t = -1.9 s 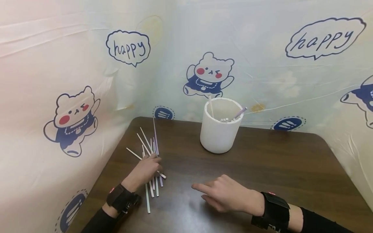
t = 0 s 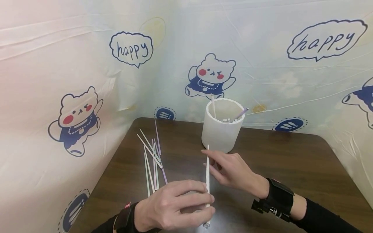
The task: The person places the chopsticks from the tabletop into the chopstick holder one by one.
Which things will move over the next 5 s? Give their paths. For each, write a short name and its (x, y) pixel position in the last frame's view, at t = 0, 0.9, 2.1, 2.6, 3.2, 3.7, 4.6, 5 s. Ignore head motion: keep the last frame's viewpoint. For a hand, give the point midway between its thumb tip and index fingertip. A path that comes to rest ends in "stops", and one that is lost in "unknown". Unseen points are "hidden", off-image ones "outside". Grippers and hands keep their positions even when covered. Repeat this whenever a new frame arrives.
white chopstick: (207, 179) (208, 172) (226, 99) (227, 102) hidden hidden hidden hidden
left hand: (210, 210) (209, 196) (233, 87) (234, 88) (227, 106) (221, 118) (216, 124) (202, 126)
right hand: (203, 161) (205, 162) (220, 115) (218, 117) (221, 118) (218, 119) (218, 121) (213, 128)

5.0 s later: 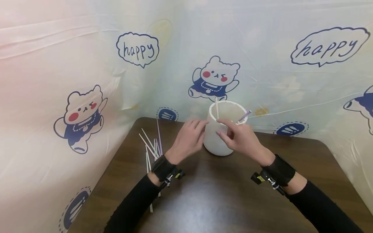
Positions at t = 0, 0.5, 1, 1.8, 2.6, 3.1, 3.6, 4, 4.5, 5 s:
white chopstick: (152, 151) (152, 151) (152, 149) (151, 151) (179, 147) (217, 177) (215, 195) (216, 192) (230, 168) hidden
left hand: (205, 127) (163, 151) (158, 163) (159, 164) (175, 159) (203, 206) unknown
right hand: (217, 129) (200, 172) (198, 195) (200, 195) (205, 178) (205, 168) (206, 185) (207, 183) (216, 159) (238, 119)

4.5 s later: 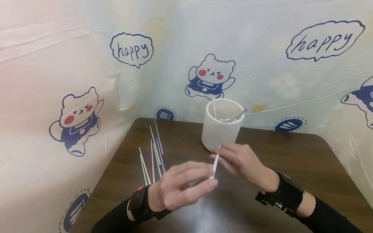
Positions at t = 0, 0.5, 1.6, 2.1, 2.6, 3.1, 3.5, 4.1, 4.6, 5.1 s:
left hand: (213, 183) (240, 117) (246, 112) (239, 120) (234, 122) (233, 121) (217, 118) (166, 141) (158, 150) (168, 151)
right hand: (212, 157) (233, 117) (235, 118) (234, 122) (230, 124) (230, 123) (221, 134) (203, 170) (198, 183) (199, 186)

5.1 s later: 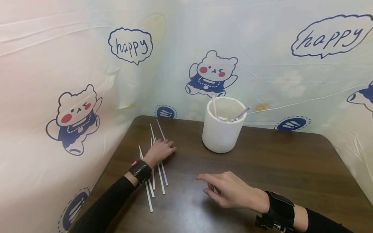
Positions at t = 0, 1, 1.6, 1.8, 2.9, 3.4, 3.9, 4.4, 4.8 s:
purple chopstick: (163, 135) (163, 137) (175, 136) (184, 147) (215, 187) (218, 162) (238, 107) (232, 99) (231, 102)
left hand: (168, 150) (171, 149) (190, 154) (200, 169) (221, 220) (227, 178) (245, 99) (244, 87) (241, 90)
right hand: (199, 187) (206, 184) (210, 169) (210, 164) (209, 175) (217, 150) (231, 114) (230, 113) (229, 117)

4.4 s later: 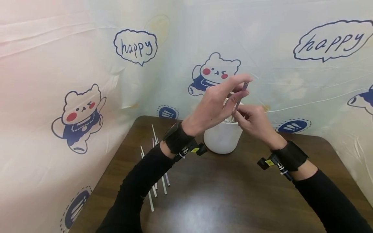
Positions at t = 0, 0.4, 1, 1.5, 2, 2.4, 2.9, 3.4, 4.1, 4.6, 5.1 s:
purple chopstick: (167, 178) (167, 178) (167, 178) (167, 178) (167, 178) (167, 178) (167, 178) (167, 178) (169, 160) (172, 158) (176, 151)
left hand: (248, 89) (246, 91) (239, 111) (234, 118) (231, 118) (214, 116) (177, 154) (167, 179) (174, 180) (179, 175) (182, 170)
right hand: (233, 114) (232, 118) (231, 120) (230, 122) (230, 123) (226, 130) (214, 159) (204, 184) (203, 197) (204, 194) (211, 179)

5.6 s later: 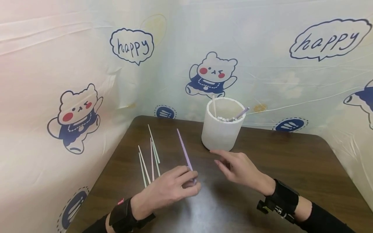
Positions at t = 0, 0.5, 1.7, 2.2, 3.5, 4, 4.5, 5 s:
purple chopstick: (186, 154) (205, 181) (217, 147) (233, 107) hidden hidden hidden hidden
left hand: (195, 185) (204, 219) (219, 160) (239, 100) (233, 115) (225, 119) (215, 119) (170, 133)
right hand: (213, 160) (208, 161) (218, 141) (230, 120) (228, 122) (223, 123) (226, 123) (212, 148)

